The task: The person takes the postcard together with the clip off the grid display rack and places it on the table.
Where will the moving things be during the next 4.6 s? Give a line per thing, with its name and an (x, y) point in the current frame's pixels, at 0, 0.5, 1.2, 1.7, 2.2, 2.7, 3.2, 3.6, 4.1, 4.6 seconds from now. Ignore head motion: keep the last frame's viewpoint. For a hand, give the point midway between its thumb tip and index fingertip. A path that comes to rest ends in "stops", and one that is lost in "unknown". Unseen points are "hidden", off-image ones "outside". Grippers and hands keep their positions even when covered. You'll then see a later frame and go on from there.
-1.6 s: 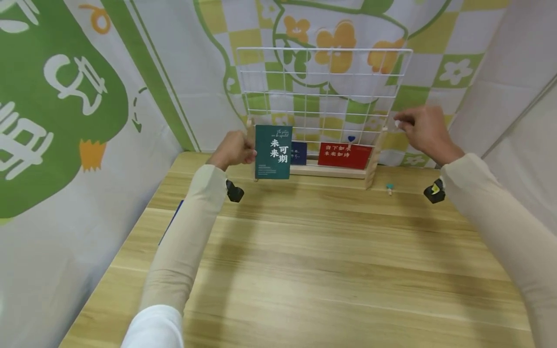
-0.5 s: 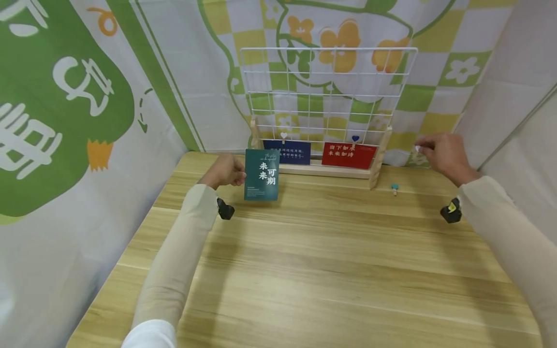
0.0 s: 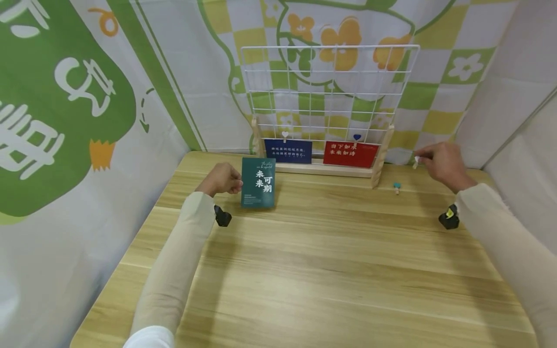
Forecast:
green postcard: (259, 183) (255, 190) (249, 199) (245, 205) (242, 210) (239, 215) (236, 220) (233, 223) stops
white heart clip: (416, 161) (414, 170) (409, 177) (405, 183) (407, 187) stops
left hand: (235, 185) (232, 192) (226, 201) (222, 205) (218, 211) (215, 216) (213, 222) (210, 224) stops
right hand: (406, 157) (402, 166) (397, 173) (394, 179) (397, 182) stops

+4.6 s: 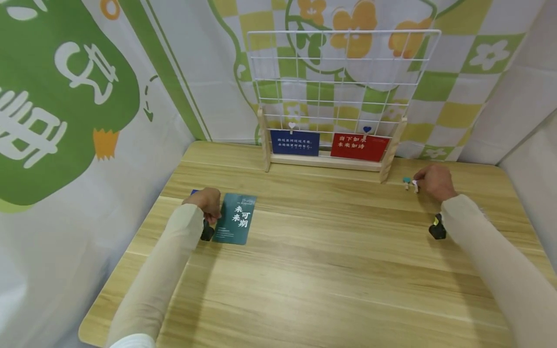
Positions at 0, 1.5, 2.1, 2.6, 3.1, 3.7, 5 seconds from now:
green postcard: (235, 218) (232, 218) (228, 228) stops
left hand: (210, 217) (207, 215) (206, 211) (213, 204) (225, 194) (239, 184) (261, 160)
right hand: (404, 179) (406, 178) (410, 173) (408, 166) (395, 156) (373, 153) (329, 145)

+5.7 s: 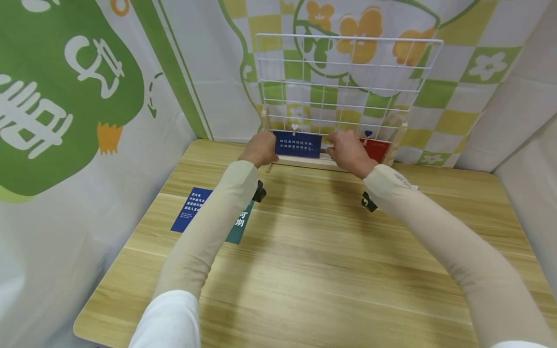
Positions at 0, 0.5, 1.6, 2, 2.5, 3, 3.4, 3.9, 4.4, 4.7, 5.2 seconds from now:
left hand: (268, 155) (269, 154) (269, 149) (269, 148) (269, 145) (271, 143) (269, 140) stops
right hand: (320, 149) (308, 143) (287, 136) (288, 134) (284, 136) stops

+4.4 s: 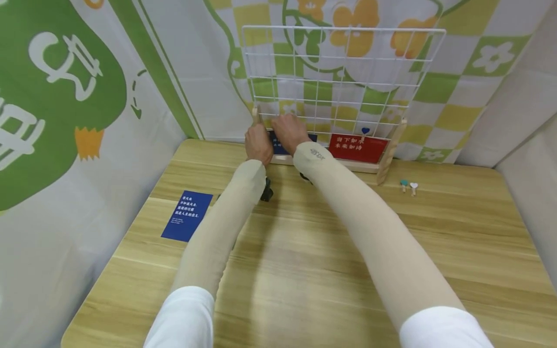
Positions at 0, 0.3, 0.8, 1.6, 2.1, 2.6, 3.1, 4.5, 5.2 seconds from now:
dark blue landscape postcard: (281, 145) (281, 145) (281, 145) (282, 147) (282, 148) (280, 149) (281, 154) (289, 188) (289, 202)
white heart clip: hidden hidden hidden hidden hidden hidden hidden (357, 154) (394, 170)
left hand: (259, 135) (259, 135) (259, 136) (256, 126) (257, 139) (253, 140) (252, 143) (255, 173) (257, 185)
right hand: (274, 130) (274, 129) (275, 131) (274, 128) (276, 128) (284, 125) (300, 128) (348, 148) (384, 162)

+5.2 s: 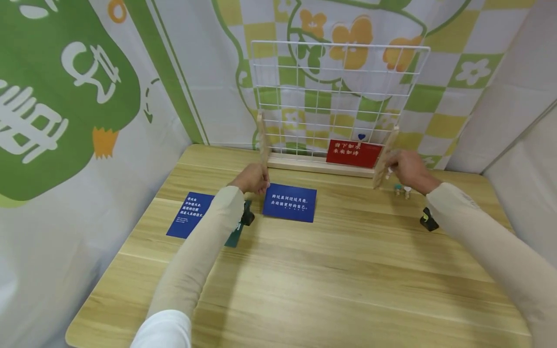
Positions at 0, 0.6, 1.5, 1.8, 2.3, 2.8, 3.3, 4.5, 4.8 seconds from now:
white heart clip: (388, 173) (411, 180) (420, 192) stops
left hand: (260, 186) (259, 192) (254, 199) (254, 200) (253, 201) (253, 200) stops
right hand: (379, 166) (399, 173) (409, 185) stops

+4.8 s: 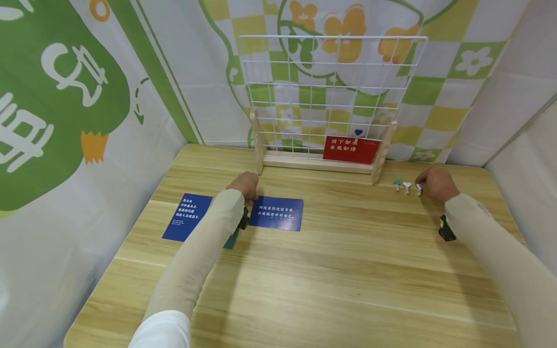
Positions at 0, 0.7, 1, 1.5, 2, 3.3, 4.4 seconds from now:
left hand: (248, 196) (246, 194) (249, 189) (265, 182) (283, 173) (306, 159) (315, 153)
right hand: (408, 183) (410, 178) (409, 169) (398, 158) (386, 149) (348, 136) (348, 136)

